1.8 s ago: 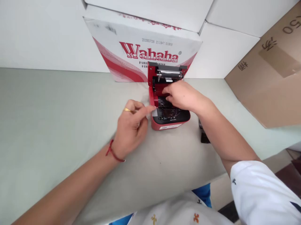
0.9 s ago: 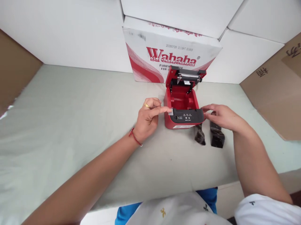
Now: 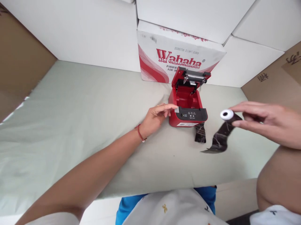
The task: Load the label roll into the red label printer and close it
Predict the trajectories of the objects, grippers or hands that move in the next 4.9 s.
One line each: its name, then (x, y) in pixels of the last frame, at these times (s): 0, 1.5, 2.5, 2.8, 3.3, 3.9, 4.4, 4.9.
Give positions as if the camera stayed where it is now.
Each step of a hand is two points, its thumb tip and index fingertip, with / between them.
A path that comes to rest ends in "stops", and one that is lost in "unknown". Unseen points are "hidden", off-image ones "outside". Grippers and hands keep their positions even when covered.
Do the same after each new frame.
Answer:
black label roll with white core: (230, 117) (182, 95) (190, 111) stops
left hand: (170, 115)/(178, 109) (177, 129)/(192, 124) (181, 130)/(195, 122) (184, 132)/(196, 120) (180, 131)/(197, 122) (167, 116)/(183, 109) (165, 107)/(178, 113) (167, 119)/(178, 109)
right hand: (232, 116)/(228, 108) (184, 94)/(184, 93) (199, 73)/(196, 68) (202, 82)/(194, 78) (200, 107)/(190, 104) (200, 115)/(190, 111) (201, 117)/(193, 114) (194, 96)/(188, 98)

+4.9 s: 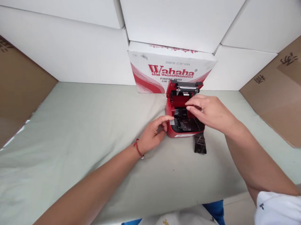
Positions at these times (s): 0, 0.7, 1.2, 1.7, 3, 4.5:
black label roll with white core: (200, 142) (200, 142) (200, 142) hidden (183, 125) (183, 125)
black label roll with white core: (182, 114) (213, 106) (219, 143) (218, 154) stops
left hand: (164, 132)/(173, 120) (162, 119)/(163, 115) (165, 117)/(161, 124) (165, 119)/(164, 123) (178, 144)/(188, 134) (160, 126)/(176, 122)
right hand: (188, 107)/(184, 108) (213, 111)/(211, 105) (202, 123)/(197, 119) unknown

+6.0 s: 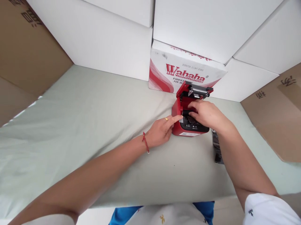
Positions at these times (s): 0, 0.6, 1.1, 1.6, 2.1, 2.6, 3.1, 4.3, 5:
black label roll with white core: (189, 115) (191, 108) (209, 136) (212, 139) stops
black label roll with white core: (217, 145) (217, 145) (217, 145) (221, 135) (214, 122) (188, 108) (195, 117) stops
left hand: (169, 127)/(183, 118) (170, 127)/(183, 119) (168, 127)/(182, 120) (168, 127)/(182, 119) (169, 127)/(182, 119) (176, 133)/(193, 130) (180, 137)/(195, 135) (168, 124)/(184, 118) (165, 123)/(180, 121)
right hand: (193, 112)/(189, 109) (196, 112)/(194, 107) (216, 129)/(213, 127) (220, 134)/(218, 129) (213, 124)/(206, 118) (189, 109)/(184, 104) (204, 94)/(204, 82) (207, 115)/(195, 119) (206, 134)/(192, 138)

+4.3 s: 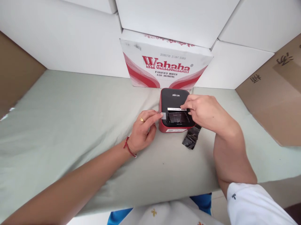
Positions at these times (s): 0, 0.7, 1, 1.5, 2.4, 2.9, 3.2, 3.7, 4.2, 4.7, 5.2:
black label roll with white core: (193, 134) (193, 134) (193, 134) (193, 134) (193, 134) (193, 134) (193, 128) (194, 110) (176, 105) (179, 119) (179, 119)
black label roll with white core: (177, 117) (177, 117) (177, 117) (175, 109) (194, 97) (210, 115) (217, 125) stops
left hand: (152, 123)/(166, 115) (149, 122)/(164, 118) (150, 123)/(165, 118) (154, 126)/(167, 116) (154, 126)/(166, 115) (154, 126)/(166, 115) (154, 127)/(166, 115) (154, 127)/(167, 115) (158, 128)/(172, 119) (164, 133)/(178, 128) (165, 135)/(176, 131)
right hand: (193, 108)/(181, 114) (190, 130)/(177, 134) (184, 117)/(174, 120) (178, 108)/(174, 104) (198, 103)/(193, 98) (205, 115)/(201, 111) unknown

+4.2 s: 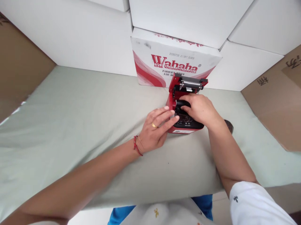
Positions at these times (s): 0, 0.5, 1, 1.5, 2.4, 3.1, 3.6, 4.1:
black label roll with white core: (183, 105) (186, 119) (186, 119) (186, 119) (186, 119) (181, 110) (206, 92) (221, 128)
left hand: (164, 127)/(180, 118) (170, 132)/(185, 127) (172, 134)/(183, 130) (163, 126)/(175, 120) (158, 120)/(172, 119) (161, 125)/(175, 116) stops
right hand: (183, 106)/(178, 100) (195, 84)/(191, 75) (197, 110)/(185, 113) (198, 111)/(185, 115) (201, 125)/(189, 128) (184, 109)/(181, 105) (210, 99)/(204, 92) (221, 117)/(218, 115)

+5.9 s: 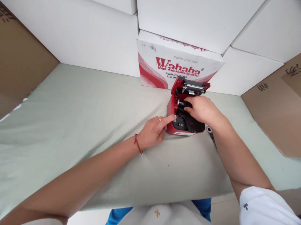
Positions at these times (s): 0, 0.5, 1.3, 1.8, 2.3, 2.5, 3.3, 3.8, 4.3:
black label roll with white core: (185, 105) (187, 122) (187, 122) (187, 122) (187, 122) (187, 122) (187, 122) (183, 109) (208, 106)
left hand: (161, 127)/(176, 119) (161, 127)/(177, 118) (161, 124)/(175, 110) (161, 121)/(177, 116) (162, 122)/(175, 119) (161, 121)/(177, 120) (159, 123)/(173, 119) (161, 115)/(163, 118) (159, 123)/(154, 125)
right hand: (187, 108)/(182, 103) (201, 88)/(196, 84) (197, 120)/(189, 113) (196, 120)/(188, 115) (197, 130)/(189, 126) (196, 130)/(188, 127) (199, 122)/(193, 127) (187, 111)/(184, 109) (208, 111)/(207, 106)

